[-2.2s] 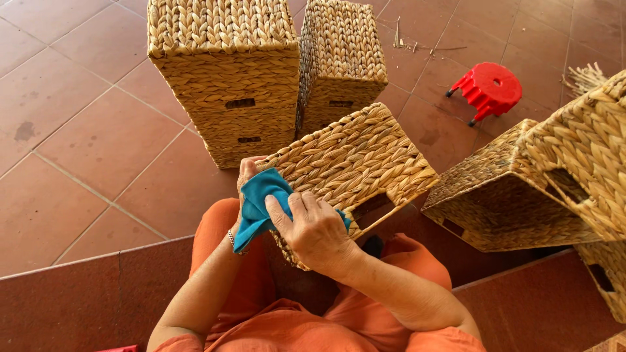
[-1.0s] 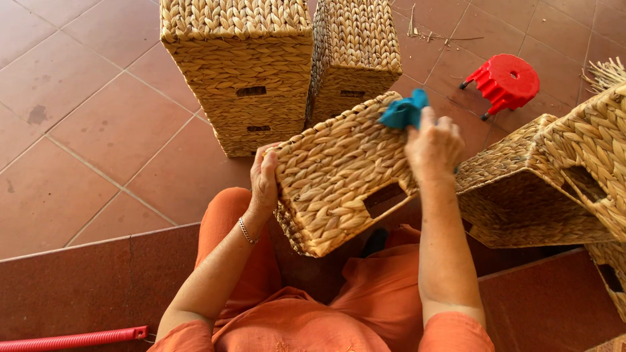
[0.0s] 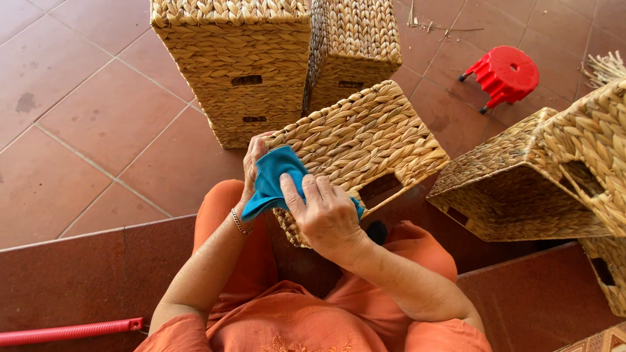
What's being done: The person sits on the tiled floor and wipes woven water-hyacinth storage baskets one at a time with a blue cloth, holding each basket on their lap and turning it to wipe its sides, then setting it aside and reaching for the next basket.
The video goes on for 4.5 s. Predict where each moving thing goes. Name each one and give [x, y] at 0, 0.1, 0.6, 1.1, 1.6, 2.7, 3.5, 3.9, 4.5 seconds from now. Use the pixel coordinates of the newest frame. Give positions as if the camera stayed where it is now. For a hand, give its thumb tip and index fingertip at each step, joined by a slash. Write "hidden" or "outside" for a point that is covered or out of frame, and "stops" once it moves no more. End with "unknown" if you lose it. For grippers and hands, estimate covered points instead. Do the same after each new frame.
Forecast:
blue cloth: [275, 179] [281, 166] [349, 109] [384, 103] [435, 136] [334, 185] [414, 174] [441, 172] [281, 208]
woven water-hyacinth basket: [354, 158] [357, 162] [352, 171] [343, 170] [341, 179] [316, 180] [306, 189] [342, 198] [353, 200]
left hand: [262, 140]/[276, 134] [264, 145]/[279, 139] [267, 148]/[275, 143] [263, 149]/[271, 144] [243, 160]/[255, 152] [243, 110]/[256, 115] [222, 141]/[228, 136] [256, 162]/[262, 167] [257, 184]/[266, 182]
right hand: [309, 190]/[299, 167] [317, 171]/[306, 149] [356, 129]/[366, 109] [399, 122]/[405, 100] [433, 139]/[427, 135] [342, 197]/[349, 173] [416, 170]/[418, 169] [436, 170]/[448, 169] [312, 213]/[294, 196]

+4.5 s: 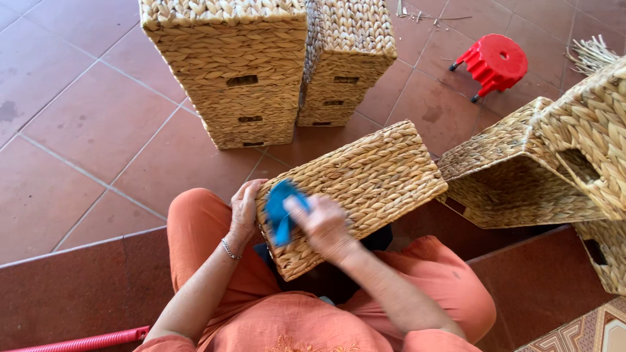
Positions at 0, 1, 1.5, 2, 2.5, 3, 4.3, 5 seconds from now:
blue cloth: [283, 207] [362, 161] [279, 208] [395, 170] [249, 247] [378, 172] [398, 157] [333, 209]
woven water-hyacinth basket: [352, 196] [345, 202] [338, 203] [307, 211] [327, 206] [335, 207] [332, 206] [332, 202]
left hand: [255, 183]/[264, 182] [258, 188]/[268, 186] [245, 188]/[255, 185] [233, 182]/[245, 181] [235, 198]/[246, 198] [246, 194]/[256, 194] [245, 195]/[255, 194] [235, 190]/[236, 187]
right hand: [314, 210]/[296, 195] [382, 172]/[374, 155] [296, 234]/[295, 212] [390, 179]/[403, 173] [262, 261]/[255, 245] [380, 191]/[393, 173] [406, 170]/[412, 151] [359, 219]/[354, 200]

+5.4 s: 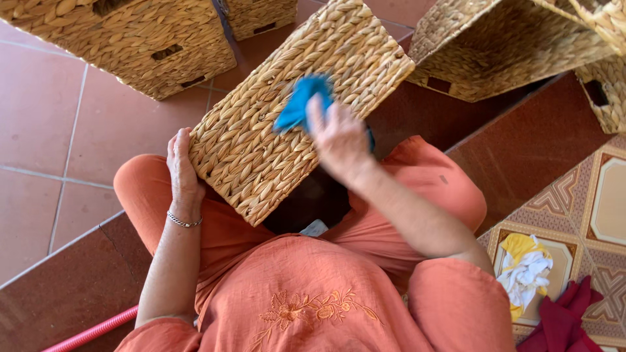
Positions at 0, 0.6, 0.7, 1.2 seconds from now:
blue cloth: [303, 104] [370, 55] [390, 33] [412, 34]
woven water-hyacinth basket: [295, 112] [280, 113] [283, 114] [290, 109]
left hand: [181, 134]/[189, 129] [170, 138]/[196, 131] [163, 139]/[200, 132] [170, 135]/[203, 129]
right hand: [324, 123]/[320, 101] [379, 72]/[390, 39] [393, 47]/[414, 19] [409, 25]/[406, 22]

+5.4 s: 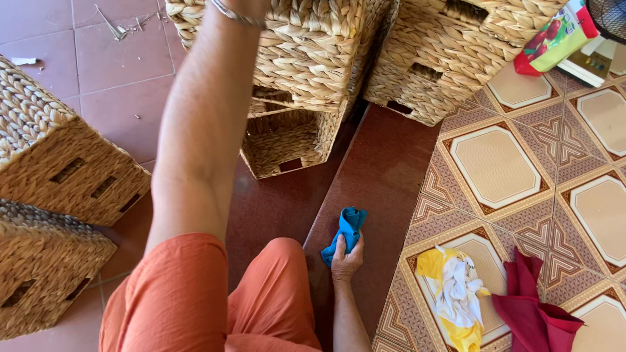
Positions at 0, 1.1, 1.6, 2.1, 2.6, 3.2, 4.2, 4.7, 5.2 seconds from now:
blue cloth: [346, 232] [348, 228] [354, 217] [306, 178] [195, 191] [128, 256] [284, 232] [135, 282] [106, 333]
woven water-hyacinth basket: hidden hidden outside [186, 226] [159, 248] [145, 266] [44, 293] [191, 228] [196, 224]
right hand: [342, 232]/[359, 225] [343, 228]/[363, 221] [350, 212]/[370, 206] [303, 198]/[317, 174] [215, 208]/[204, 180] [161, 261]/[149, 251] [290, 241]/[288, 233] [181, 276]/[144, 261] [154, 311]/[123, 306]

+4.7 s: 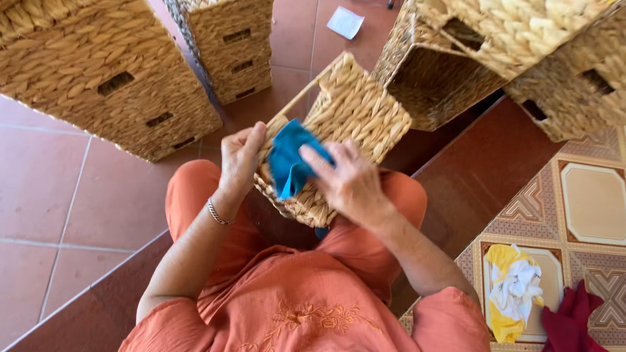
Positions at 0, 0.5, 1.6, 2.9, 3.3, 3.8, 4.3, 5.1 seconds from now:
blue cloth: [292, 157] [261, 185] [257, 149] [268, 153] [326, 104] [378, 61] [270, 122] [337, 100]
woven water-hyacinth basket: [331, 139] [332, 138] [321, 130] [319, 119] [285, 111] [286, 130] [216, 176] [245, 162]
left hand: [261, 128]/[261, 152] [259, 130]/[268, 138] [254, 113]/[260, 127] [259, 101]/[267, 109] [257, 122]/[264, 129] [229, 131]/[238, 133] [174, 116]/[169, 106] [140, 162]/[149, 171]
right hand: [321, 171]/[312, 143] [296, 187]/[283, 170] [280, 168]/[279, 140] [301, 156]/[279, 132] [359, 73]/[365, 55] [362, 70]/[368, 58] [275, 126]/[275, 108] [330, 96]/[328, 96]

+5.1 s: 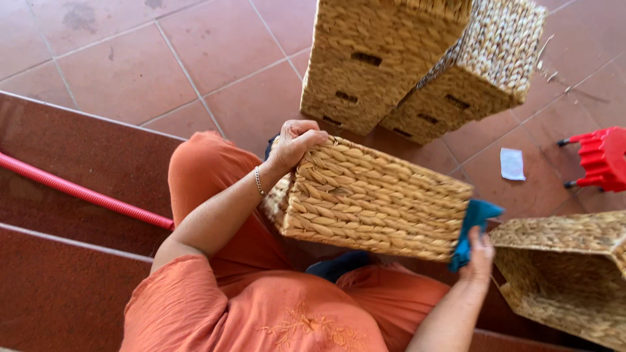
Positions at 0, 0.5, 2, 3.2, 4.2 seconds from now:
blue cloth: [473, 228] [423, 221] [307, 220] [456, 209] [309, 217]
woven water-hyacinth basket: [370, 198] [383, 230] [381, 216] [369, 218] [376, 216]
left hand: [323, 136]/[319, 145] [329, 183]/[320, 188] [315, 173]/[300, 182] [319, 174]/[305, 184] [309, 171]/[297, 180]
right hand: [472, 221]/[469, 217] [402, 233]/[427, 228] [327, 237]/[325, 219] [437, 218]/[464, 212] [324, 236]/[324, 217]

